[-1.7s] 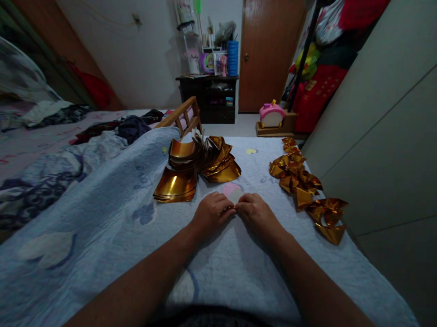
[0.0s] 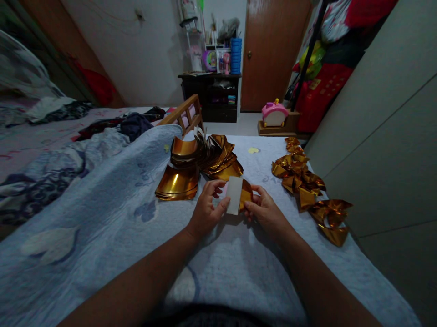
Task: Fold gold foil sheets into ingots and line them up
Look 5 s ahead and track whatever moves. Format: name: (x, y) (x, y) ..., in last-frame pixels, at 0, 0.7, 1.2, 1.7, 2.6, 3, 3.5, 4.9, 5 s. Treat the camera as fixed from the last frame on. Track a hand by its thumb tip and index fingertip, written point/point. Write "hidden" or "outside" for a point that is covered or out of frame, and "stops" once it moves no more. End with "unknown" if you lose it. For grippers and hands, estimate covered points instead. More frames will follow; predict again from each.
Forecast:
gold foil sheet with white backing: (238, 195) (238, 194) (239, 196) (237, 197) (233, 206) (234, 211) (236, 210) (232, 207) (231, 207)
left hand: (227, 197)/(226, 185) (233, 205)/(234, 204) (233, 206)/(235, 204) (231, 204)/(232, 195) (231, 198)/(227, 185) (232, 200)/(228, 198) (232, 200)/(226, 196) (230, 197)/(237, 198) (232, 197)/(238, 196)
right hand: (242, 203)/(246, 190) (241, 205)/(243, 189) (241, 206)/(243, 189) (240, 206)/(243, 189) (241, 206)/(242, 191) (239, 209)/(240, 195) (240, 204)/(241, 204) (233, 217)/(230, 202) (234, 215)/(230, 204)

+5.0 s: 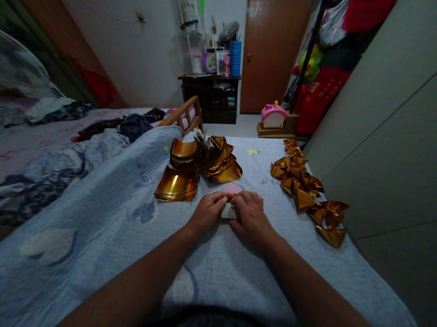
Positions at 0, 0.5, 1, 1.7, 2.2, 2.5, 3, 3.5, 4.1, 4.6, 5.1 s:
left hand: (231, 198)/(237, 198) (232, 201)/(236, 200) (230, 206)/(233, 210) (230, 211)/(233, 209) (228, 211)/(234, 209) (226, 207)/(234, 209) (228, 212)/(234, 210) (226, 212)/(234, 210) (230, 213)/(232, 210) stops
right hand: (233, 216)/(230, 205) (235, 213)/(230, 211) (232, 216)/(229, 219) (234, 210)/(234, 212) stops

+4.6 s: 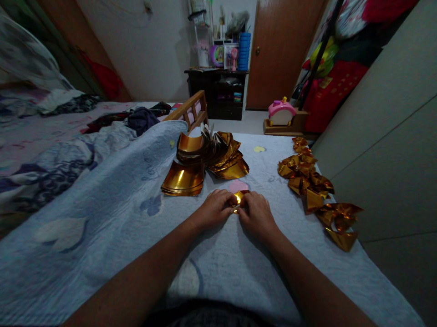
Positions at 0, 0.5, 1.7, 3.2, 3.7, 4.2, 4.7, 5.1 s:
gold foil sheet with white backing: (237, 201) (237, 200) (241, 201) (239, 191) (235, 197) (239, 201) (236, 195) (240, 211)
left hand: (235, 210)/(237, 207) (235, 211)/(236, 207) (231, 211)/(237, 209) (238, 198)/(236, 186) (231, 201)/(238, 192) (231, 188)/(232, 184) (233, 190)/(230, 179) (239, 203)/(241, 194)
right hand: (241, 207)/(241, 205) (238, 208)/(240, 208) (252, 199)/(251, 191) (254, 191)/(252, 185) (250, 197)/(247, 192) (251, 201)/(249, 196) (253, 199)/(247, 193) (244, 201)/(244, 198)

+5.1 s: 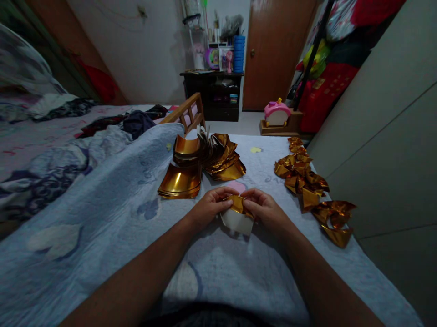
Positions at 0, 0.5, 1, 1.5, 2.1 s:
gold foil sheet with white backing: (237, 212) (237, 201) (241, 201) (241, 200) (240, 205)
left hand: (236, 204)/(238, 195) (224, 198)/(225, 188) (231, 214)/(238, 207) (232, 215)/(239, 213) (240, 222)/(246, 224)
right hand: (241, 201)/(242, 198) (243, 204)/(248, 193) (245, 201)/(249, 192) (245, 200)/(250, 191) (248, 204)/(245, 201)

